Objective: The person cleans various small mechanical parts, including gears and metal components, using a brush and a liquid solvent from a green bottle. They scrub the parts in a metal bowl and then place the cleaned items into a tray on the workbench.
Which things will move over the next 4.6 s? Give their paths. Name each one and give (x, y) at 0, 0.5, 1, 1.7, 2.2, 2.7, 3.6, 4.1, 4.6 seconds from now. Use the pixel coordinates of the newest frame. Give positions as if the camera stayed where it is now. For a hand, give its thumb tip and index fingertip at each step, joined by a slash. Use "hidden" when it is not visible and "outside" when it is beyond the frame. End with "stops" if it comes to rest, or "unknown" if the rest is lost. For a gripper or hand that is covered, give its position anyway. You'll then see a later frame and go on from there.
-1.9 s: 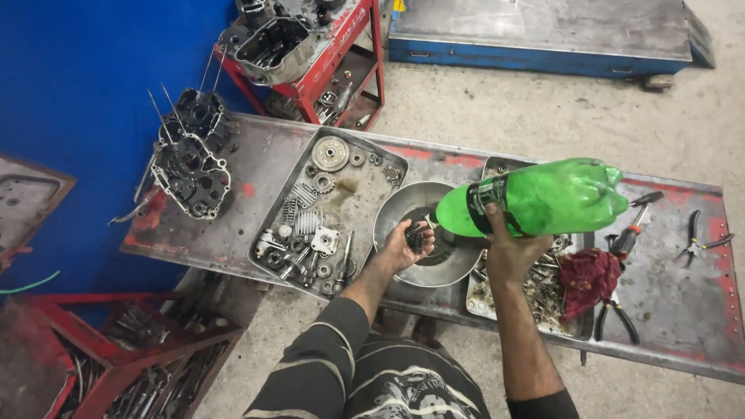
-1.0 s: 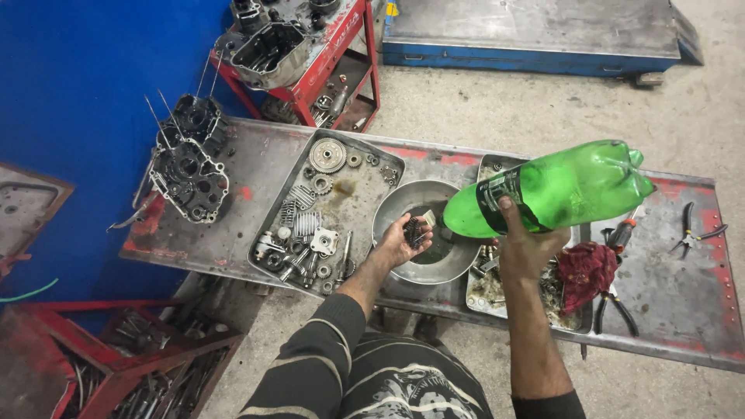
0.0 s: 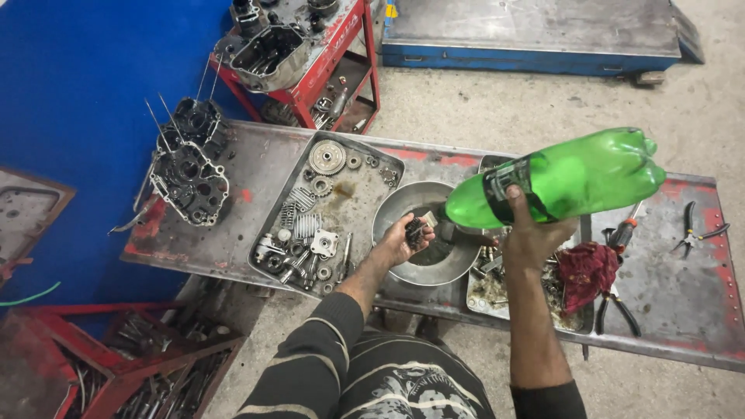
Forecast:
green plastic bottle: (549, 182) (499, 171) (451, 158) (476, 159) stops
small dark gear: (416, 232) (426, 208) (442, 170) (461, 172) (521, 90) (453, 208) (423, 248) (354, 234) hidden
left hand: (412, 214)/(425, 220) (423, 190)/(423, 199) (453, 172)/(448, 163) (469, 178)/(452, 175) (540, 103)/(532, 76) (465, 208)/(465, 200) (423, 243)/(424, 239) (355, 242)/(353, 233) (352, 244)/(352, 243)
right hand: (507, 187)/(554, 183) (512, 150)/(503, 163) (475, 150)/(454, 158) (492, 169)/(463, 177) (497, 238)/(492, 237) (451, 226)/(468, 198) (424, 268)/(432, 240) (420, 270)/(423, 262) (418, 265)/(417, 258)

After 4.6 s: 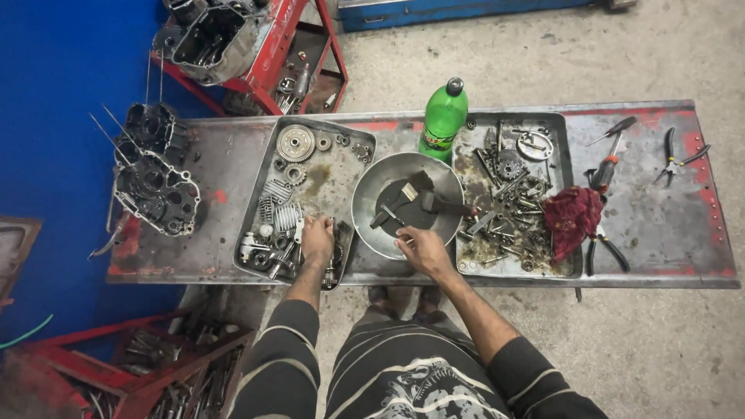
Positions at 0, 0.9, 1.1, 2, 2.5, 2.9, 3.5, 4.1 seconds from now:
small metal component: hidden (484, 227) (487, 237) (385, 221) (384, 209) (395, 207) (389, 214) (398, 215)
dark-handled cleaning brush: (446, 206) (446, 206) (446, 206) (425, 199) (431, 207) (424, 212) (421, 210) (431, 208)
left hand: (332, 230)/(332, 229) (474, 246)/(473, 229) (474, 245)/(476, 235) (385, 204)/(377, 193) (381, 200)/(382, 195) (396, 201)/(395, 193) (387, 203)/(391, 200) (399, 199)/(397, 200)
right hand: (399, 242)/(397, 234) (478, 230)/(482, 221) (488, 235)/(492, 230) (435, 192)/(442, 186) (404, 206)/(410, 195) (404, 213)/(412, 200) (412, 222)/(422, 218) (410, 216)/(419, 202)

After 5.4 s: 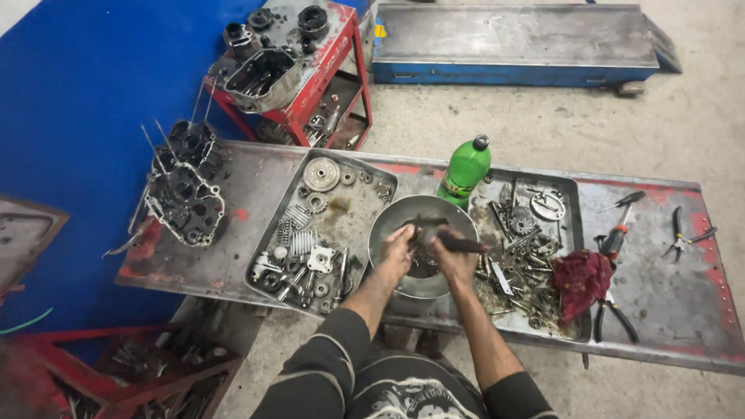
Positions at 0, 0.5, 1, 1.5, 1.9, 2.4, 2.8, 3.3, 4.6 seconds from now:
green plastic bottle: (466, 170) (466, 170) (466, 170) (466, 170) (466, 170) (466, 170) (466, 170) (466, 170) (491, 149)
dark-handled cleaning brush: (454, 243) (452, 242) (440, 247) (452, 240) (450, 248) (439, 250) (440, 251) (446, 247) (450, 254)
left hand: (414, 224)/(412, 223) (417, 224)/(419, 222) (409, 239)/(405, 236) (416, 232)/(418, 232) (410, 225)/(411, 223) (406, 240)/(406, 237) (410, 235)/(412, 237) (415, 245)/(410, 238) (414, 230)/(416, 240)
right hand: (426, 238)/(438, 232) (424, 239)/(435, 229) (432, 254)/(438, 253) (432, 238)/(441, 228) (428, 246)/(437, 234) (430, 256)/(436, 253) (417, 252)/(424, 243) (423, 246)/(432, 238) (461, 141)/(475, 135)

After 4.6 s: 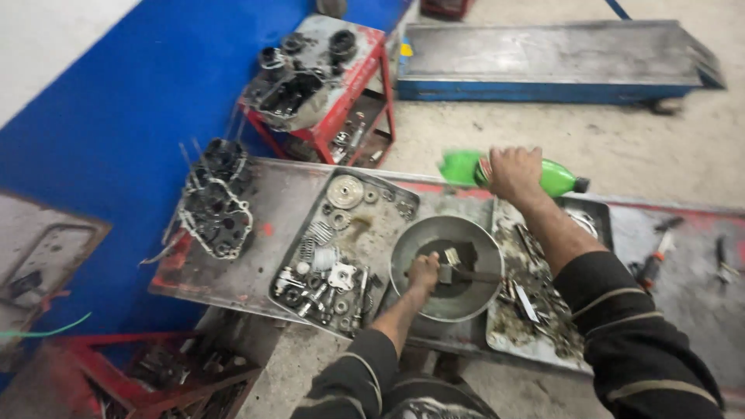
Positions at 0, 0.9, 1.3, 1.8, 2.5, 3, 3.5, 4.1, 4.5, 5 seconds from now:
green plastic bottle: (514, 175) (559, 227) (580, 235) (595, 235) (535, 220) (482, 197) (490, 186) (497, 200) stops
small metal component: hidden (439, 257) (441, 259) (442, 259) (451, 237) (451, 240) (452, 244) (458, 244) (468, 260) (482, 265)
left hand: (434, 251)/(435, 261) (441, 258)/(441, 245) (446, 260)/(444, 247) (447, 261)/(447, 247) (455, 240)/(458, 222) (451, 246)/(455, 230) (452, 252)/(456, 237) (459, 252)/(465, 237) (466, 263)/(477, 252) (481, 266)/(491, 255)
right hand: (484, 165)/(498, 160) (510, 237)/(550, 218) (521, 247)/(564, 229) (533, 245)/(588, 232) (546, 202)/(524, 208) (500, 194)/(478, 195) (503, 192)/(484, 187) (490, 233)/(486, 236) (466, 261)/(472, 254) (476, 265)/(485, 259)

